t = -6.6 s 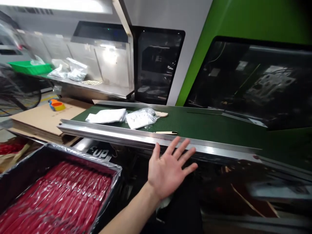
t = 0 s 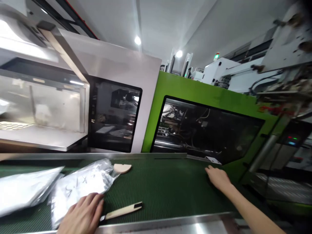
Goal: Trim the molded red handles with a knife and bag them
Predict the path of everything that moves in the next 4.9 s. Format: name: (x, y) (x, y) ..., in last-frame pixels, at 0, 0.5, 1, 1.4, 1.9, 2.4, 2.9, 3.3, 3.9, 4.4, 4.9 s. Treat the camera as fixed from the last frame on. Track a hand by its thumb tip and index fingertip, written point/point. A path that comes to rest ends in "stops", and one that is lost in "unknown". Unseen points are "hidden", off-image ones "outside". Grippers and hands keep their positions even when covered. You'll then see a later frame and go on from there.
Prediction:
trimming knife with pale handle: (122, 211) (122, 211) (122, 211) (132, 202) outside hidden hidden hidden hidden hidden hidden
red molded plastic handle: (193, 181) (154, 186) outside hidden hidden hidden hidden hidden hidden hidden hidden
left hand: (92, 208)/(103, 199) outside/(99, 222) unknown
right hand: (206, 175)/(208, 172) (155, 187)/(152, 183) outside/(99, 227) (124, 218)/(125, 212) unknown

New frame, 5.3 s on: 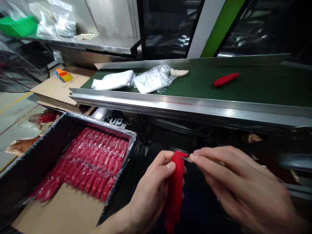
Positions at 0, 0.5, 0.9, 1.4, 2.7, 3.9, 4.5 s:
trimming knife with pale handle: (196, 160) (187, 187) (216, 161) (223, 156) (215, 153) (226, 159) (223, 145)
red molded plastic handle: (175, 190) (170, 168) (174, 172) (184, 180) (189, 185) (187, 186) (176, 190)
left hand: (174, 162)/(181, 166) (168, 144)/(173, 144) (183, 154)/(181, 149) (198, 169)/(189, 158) (193, 174)/(202, 167) (187, 167)/(204, 175) (176, 155)/(191, 171)
right hand: (209, 169)/(190, 161) (198, 197)/(180, 186) (223, 173)/(204, 160) (222, 164)/(205, 151) (222, 166)/(211, 151) (214, 169)/(204, 159) (230, 160)/(231, 143)

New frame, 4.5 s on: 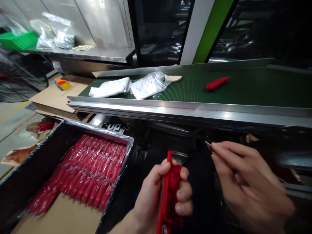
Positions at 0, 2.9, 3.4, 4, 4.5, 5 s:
trimming knife with pale handle: (213, 148) outside outside (242, 202) (224, 192) (226, 198)
red molded plastic handle: (169, 194) hidden (193, 92) stops
red molded plastic handle: (217, 83) hidden (212, 140) (191, 162) (182, 157) (175, 157)
right hand: (220, 163)/(218, 147) outside unknown

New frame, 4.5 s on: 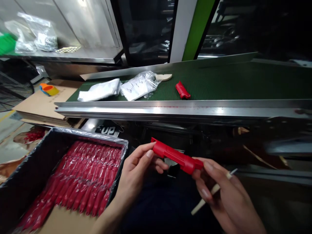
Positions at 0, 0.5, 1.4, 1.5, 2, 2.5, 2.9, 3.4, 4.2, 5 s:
trimming knife with pale handle: (214, 190) (216, 197) (196, 161) (196, 161) (185, 164) (185, 167) (184, 192) (179, 203) (191, 160) (180, 165)
red molded plastic handle: (176, 157) (170, 157) (163, 194) (163, 195) (163, 196) (163, 196) (160, 181) (157, 172) (161, 192) (160, 197)
left hand: (154, 152)/(158, 146) (159, 147)/(159, 141) (163, 172)/(173, 164) (163, 174)/(173, 166) (163, 179)/(173, 169) (163, 176)/(172, 168) (160, 163)/(167, 156) (154, 153)/(160, 145) (186, 187)/(171, 170) (177, 189)/(171, 174)
right hand: (205, 163)/(192, 160) (186, 182)/(183, 170) (195, 172)/(180, 160) (194, 171)/(178, 159) (198, 174)/(181, 164) (197, 178)/(178, 168) (188, 198)/(169, 194) (187, 208)/(170, 203) (194, 172)/(177, 160) (196, 179)/(180, 167)

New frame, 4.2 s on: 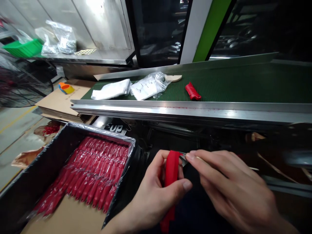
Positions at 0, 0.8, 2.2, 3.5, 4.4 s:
trimming knife with pale handle: (202, 160) (191, 164) (212, 166) (188, 194) (184, 189)
red molded plastic handle: (171, 189) (170, 192) (165, 210) (163, 162) (164, 158)
left hand: (197, 185)/(181, 168) (188, 186)/(182, 172) (168, 175)/(199, 196) (160, 138)/(174, 133) (161, 133)/(173, 129)
right hand: (204, 173)/(187, 159) (207, 179)/(191, 165) (208, 181)/(190, 172) (195, 207)/(174, 198) (192, 195)/(172, 190)

